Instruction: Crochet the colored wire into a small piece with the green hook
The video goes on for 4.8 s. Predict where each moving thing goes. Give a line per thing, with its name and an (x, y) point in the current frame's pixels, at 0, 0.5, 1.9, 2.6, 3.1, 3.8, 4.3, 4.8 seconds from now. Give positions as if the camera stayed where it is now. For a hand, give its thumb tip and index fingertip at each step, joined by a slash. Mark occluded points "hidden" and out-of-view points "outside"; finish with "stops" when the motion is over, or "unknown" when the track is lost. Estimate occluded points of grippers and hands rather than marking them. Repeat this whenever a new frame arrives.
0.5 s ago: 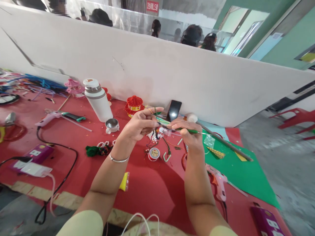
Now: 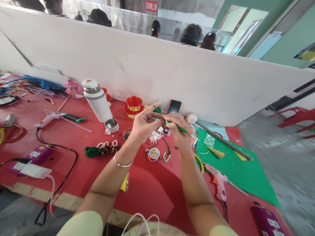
small crocheted colored wire piece: (164, 124) (162, 122) (159, 125) (160, 124) (161, 125) (158, 126) (163, 129) (164, 121)
left hand: (167, 121)/(162, 103) (163, 120)/(162, 107) (162, 124)/(161, 104) (161, 121)/(163, 107) (161, 122)/(160, 104) (159, 123)/(160, 106) (164, 127)/(166, 113) (167, 120)/(156, 98)
right hand: (168, 124)/(164, 119) (177, 122)/(168, 120) (174, 130)/(170, 122) (176, 133)/(171, 125) (174, 131)/(168, 124) (169, 133)/(167, 124) (176, 134)/(169, 127) (166, 123)/(164, 118)

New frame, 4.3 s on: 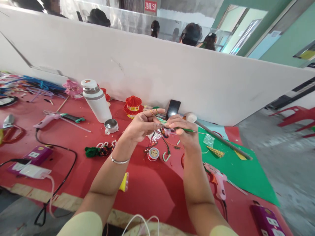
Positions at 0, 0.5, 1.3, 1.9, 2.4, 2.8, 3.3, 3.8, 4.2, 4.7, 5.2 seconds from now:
small crocheted colored wire piece: (162, 128) (163, 121) (162, 123) (162, 124) (162, 124) (163, 124) (164, 125) (165, 125) (165, 126) (164, 126) (160, 123)
left hand: (163, 127)/(165, 113) (166, 120)/(156, 98) (160, 122)/(161, 109) (160, 124)/(161, 111) (160, 123)/(162, 111) (162, 123)/(163, 112) (164, 124)/(165, 115) (164, 125)/(165, 115) (163, 125)/(165, 115) (163, 126)/(165, 115) (160, 121)/(161, 113)
right hand: (175, 134)/(168, 127) (165, 123)/(163, 118) (175, 120)/(169, 120) (178, 121)/(171, 122) (177, 121)/(171, 121) (178, 120)/(172, 121) (179, 120)/(173, 122) (179, 121)/(174, 123) (178, 122)/(174, 123) (177, 122)/(173, 124) (170, 124)/(164, 124)

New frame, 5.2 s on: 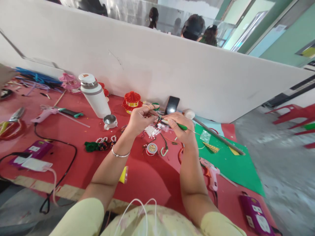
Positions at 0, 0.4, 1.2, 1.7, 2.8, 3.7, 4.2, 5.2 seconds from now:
green-handled crochet hook: (179, 125) (173, 128) (174, 122) (172, 123) (174, 120) (175, 126) stops
left hand: (159, 117)/(160, 109) (158, 114)/(155, 105) (158, 112)/(155, 104) (158, 112)/(155, 102) (159, 112)/(155, 99) (158, 114)/(155, 101) (157, 116)/(156, 103) (161, 119)/(161, 106)
right hand: (168, 121)/(163, 121) (162, 121)/(156, 119) (165, 118)/(161, 114) (163, 118)/(159, 114) (168, 115)/(162, 113) (165, 126)/(161, 118) (168, 126)/(162, 123) (169, 124)/(165, 120)

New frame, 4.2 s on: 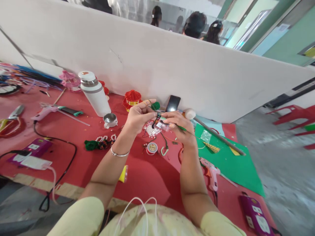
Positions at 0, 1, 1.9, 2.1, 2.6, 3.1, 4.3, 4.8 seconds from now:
green-handled crochet hook: (178, 127) (178, 125) (176, 126) (173, 125) (170, 126) (176, 124) (178, 127) (180, 129)
left hand: (158, 115)/(157, 102) (162, 118)/(163, 105) (160, 114)/(157, 100) (162, 114)/(157, 96) (160, 113)/(153, 94) (157, 112)/(156, 97) (158, 114)/(157, 101) (154, 116)/(157, 103)
right hand: (169, 126)/(163, 122) (171, 124)/(167, 120) (166, 123)/(163, 116) (163, 121)/(160, 114) (159, 121)/(157, 115) (169, 123)/(164, 117) (167, 127)/(164, 118) (166, 129)/(163, 121)

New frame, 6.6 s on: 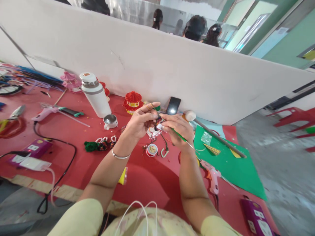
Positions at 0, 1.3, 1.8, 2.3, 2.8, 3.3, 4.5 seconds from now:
green-handled crochet hook: (178, 134) (170, 132) (179, 128) (182, 129) (184, 127) (184, 124) (183, 124)
left hand: (158, 116)/(159, 105) (164, 116)/(160, 103) (160, 116)/(159, 106) (161, 117)/(160, 108) (162, 120)/(162, 112) (161, 117)/(160, 109) (160, 115)/(159, 108)
right hand: (163, 128)/(158, 125) (161, 121)/(159, 117) (167, 125)/(165, 121) (168, 126)/(164, 125) (172, 127)/(168, 126) (174, 120)/(169, 121) (172, 119)/(168, 120)

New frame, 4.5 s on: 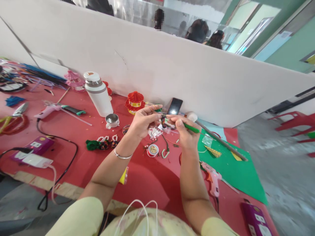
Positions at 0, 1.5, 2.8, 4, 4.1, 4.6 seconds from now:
green-handled crochet hook: (186, 125) (173, 133) (180, 124) (182, 127) (182, 127) (186, 130)
small crocheted colored wire piece: (163, 121) (163, 118) (165, 120) (164, 122) (164, 122) (161, 129)
left hand: (163, 116)/(162, 108) (168, 117)/(161, 100) (166, 116)/(163, 105) (164, 117)/(163, 107) (164, 117)/(163, 107) (164, 124)/(167, 114)
right hand: (175, 120)/(171, 121) (163, 122)/(163, 117) (173, 123)/(168, 120) (171, 126)/(168, 121) (172, 127)/(168, 122) (175, 133)/(172, 131)

